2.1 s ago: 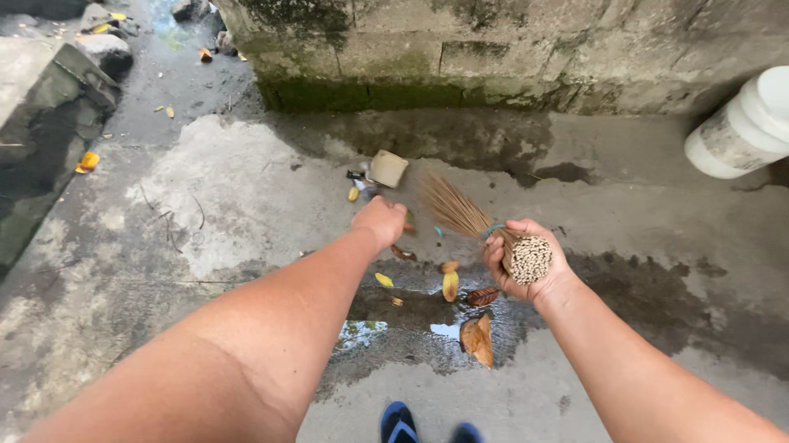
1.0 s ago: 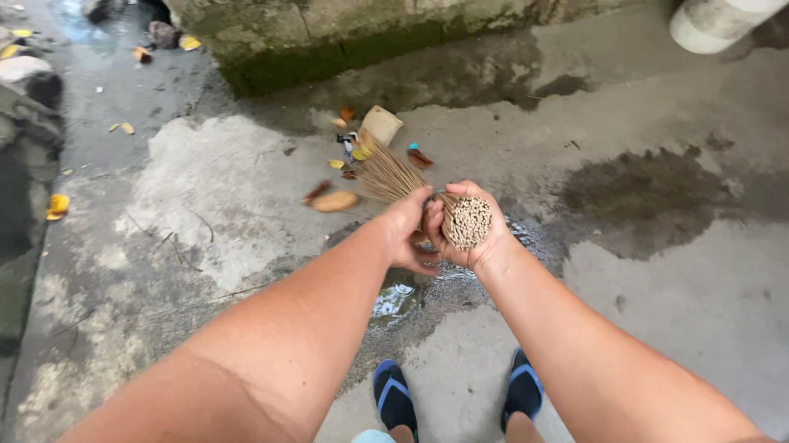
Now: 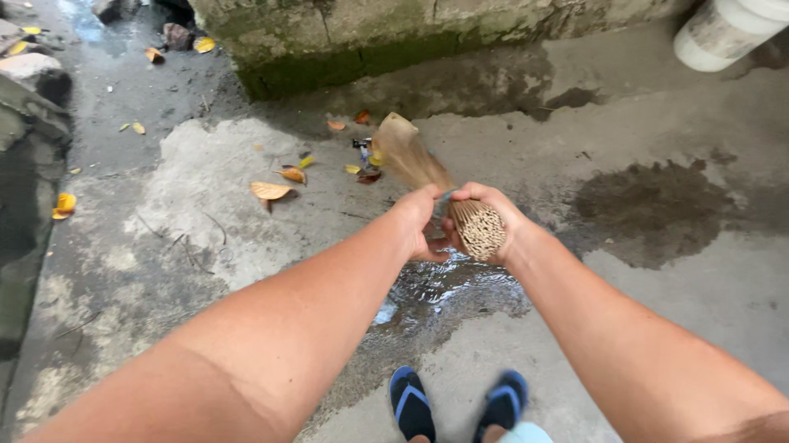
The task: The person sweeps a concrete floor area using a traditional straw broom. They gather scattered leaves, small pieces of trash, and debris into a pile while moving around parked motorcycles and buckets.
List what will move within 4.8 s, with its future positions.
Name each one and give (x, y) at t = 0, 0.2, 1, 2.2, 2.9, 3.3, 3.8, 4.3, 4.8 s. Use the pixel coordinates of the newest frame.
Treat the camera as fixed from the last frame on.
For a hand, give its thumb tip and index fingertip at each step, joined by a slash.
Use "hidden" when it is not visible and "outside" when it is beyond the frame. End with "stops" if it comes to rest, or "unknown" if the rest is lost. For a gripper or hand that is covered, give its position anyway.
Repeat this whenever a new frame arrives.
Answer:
straw broom: (444, 197) (528, 194) (570, 96) (654, 69) (739, 57) (735, 13) outside outside (653, 2)
left hand: (436, 191)/(443, 207) (436, 174)/(424, 186) (479, 93)/(460, 113) (549, 27)/(529, 44) (659, 1)/(640, 18) outside outside/(642, 3) outside outside
right hand: (456, 194)/(448, 207) (521, 184)/(517, 191) (582, 103)/(575, 113) (664, 75)/(656, 87) (732, 52)/(722, 68) (774, 16)/(744, 44) outside/(787, 40) outside/(720, 19) (638, 11)/(637, 18)

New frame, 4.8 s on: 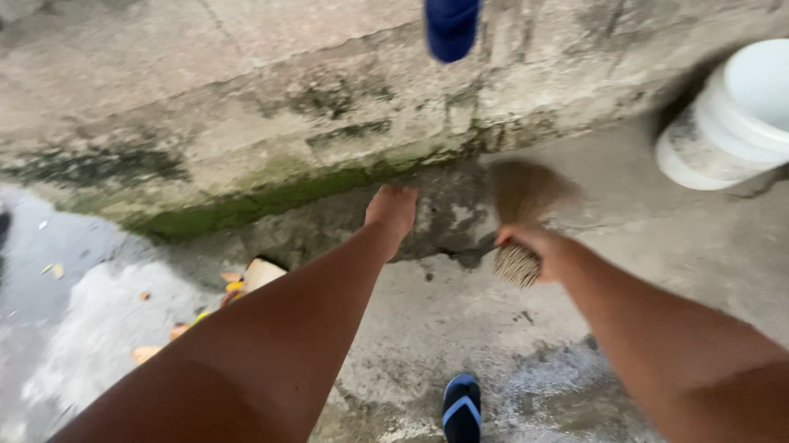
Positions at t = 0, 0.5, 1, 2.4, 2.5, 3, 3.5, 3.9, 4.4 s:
straw broom: (520, 228) (549, 268) (494, 350) outside outside outside outside outside outside
small teal plastic piece: (307, 324) (307, 324) (307, 324) (307, 324) (273, 347) outside stops
left hand: (382, 229)/(400, 210) (427, 226)/(431, 206) (418, 271)/(406, 263) outside outside outside outside outside outside
right hand: (498, 241)/(502, 246) (546, 306)/(548, 307) (522, 379)/(517, 389) outside outside outside outside outside outside

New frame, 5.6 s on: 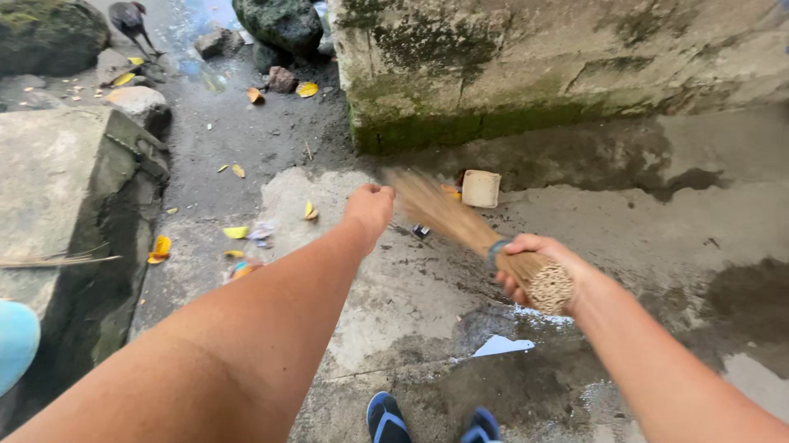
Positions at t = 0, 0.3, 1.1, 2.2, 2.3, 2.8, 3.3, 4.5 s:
straw broom: (478, 236) (562, 200) (579, 133) (381, 194) (396, 194) (366, 265) (453, 353) outside
black packet: (422, 230) (407, 225) (407, 225) (407, 225) (407, 225) (389, 225) (343, 208) (343, 208)
crumpled silver wrapper: (261, 231) (243, 237) stops
left hand: (390, 191)/(386, 192) (398, 177)/(394, 180) (438, 108)/(432, 115) (314, 149)/(315, 155) (310, 151)/(311, 157) (300, 181)/(303, 185) (312, 242)/(318, 242) (212, 397)/(229, 382)
right hand: (510, 251)/(500, 266) (563, 196)/(562, 208) (572, 134)/(574, 141) (386, 192)/(385, 205) (417, 202)/(407, 214) (354, 255)/(353, 266) (436, 346)/(431, 355) outside

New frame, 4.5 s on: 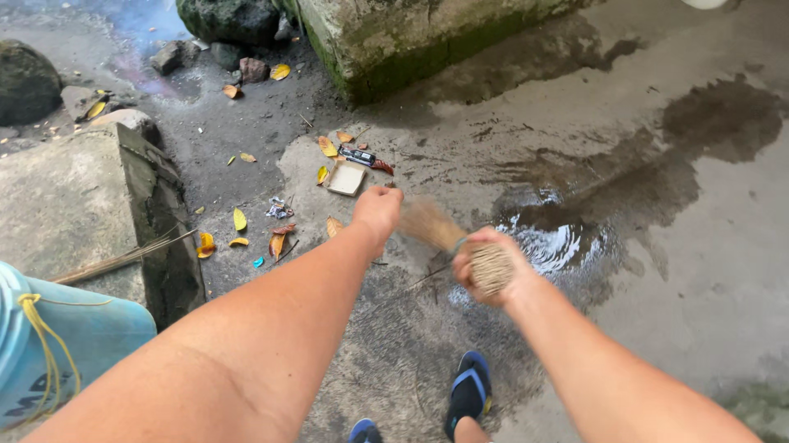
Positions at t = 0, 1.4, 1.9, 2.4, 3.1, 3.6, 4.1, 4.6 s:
straw broom: (456, 244) (465, 360) outside outside outside (449, 413) (467, 326) (437, 298)
left hand: (398, 194)/(396, 196) (393, 259)/(391, 258) (578, 320)/(573, 318) (611, 361)/(601, 355) (466, 323)/(465, 318) (378, 309)/(380, 304) (334, 290)/(335, 291) (349, 274)/(345, 273)
right hand: (471, 235)/(467, 248) (484, 345)/(459, 341) (665, 431)/outside outside outside (450, 399)/(443, 413) (459, 302)/(456, 312) (488, 336)/(477, 311)

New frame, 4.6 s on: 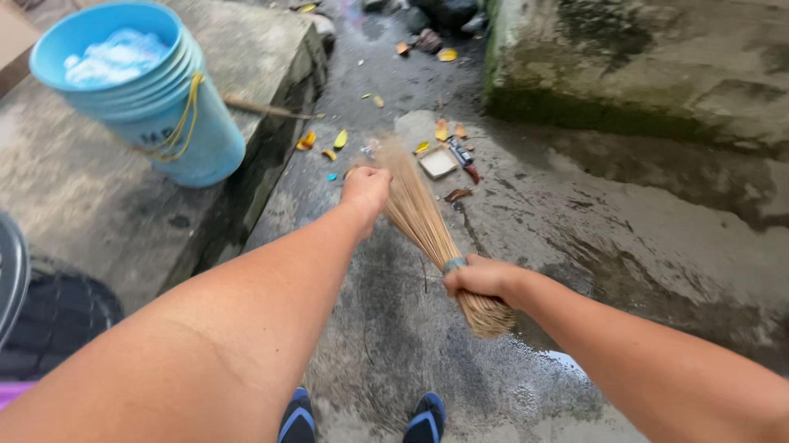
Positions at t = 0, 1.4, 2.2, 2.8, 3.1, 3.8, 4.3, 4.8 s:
straw broom: (434, 240) (312, 390) outside (335, 302) (271, 377) (283, 302) (245, 318) (295, 199)
left hand: (386, 175)/(384, 178) (218, 246)/(224, 251) (227, 254)/(234, 261) (201, 279)/(209, 281) (183, 274)/(190, 276) (167, 241)/(174, 247) (149, 244)/(159, 250) (183, 175)/(190, 181)
right hand: (449, 290)/(456, 276) (373, 378)/(363, 354) outside/(314, 428) (378, 321)/(389, 319) (325, 393)/(328, 364) (330, 305)/(341, 297) (286, 298)/(293, 294) (335, 205)/(349, 196)

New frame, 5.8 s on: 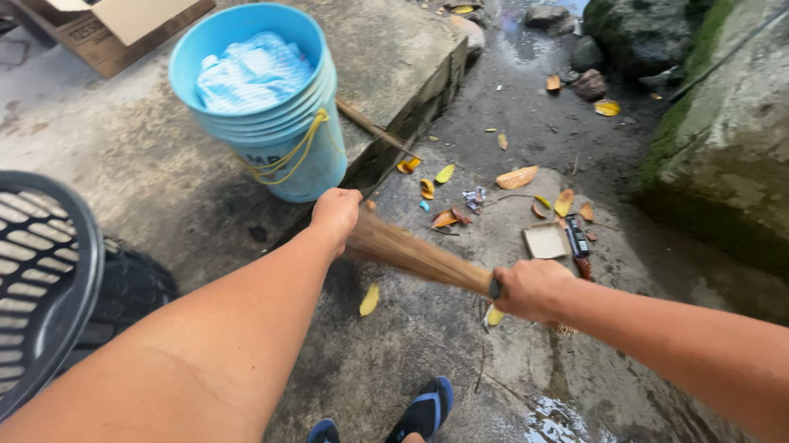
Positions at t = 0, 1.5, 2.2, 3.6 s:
straw broom: (450, 268) (515, 192) (556, 178) (549, 170)
beige square tray: (545, 241) (545, 241) (545, 241) (511, 184)
left hand: (357, 195)/(360, 202) (399, 164)/(398, 172) (438, 140)/(435, 147) (509, 106)/(506, 112)
right hand: (497, 307)/(510, 288) (533, 226)/(551, 221) (574, 209)/(601, 199) (556, 176)/(543, 185)

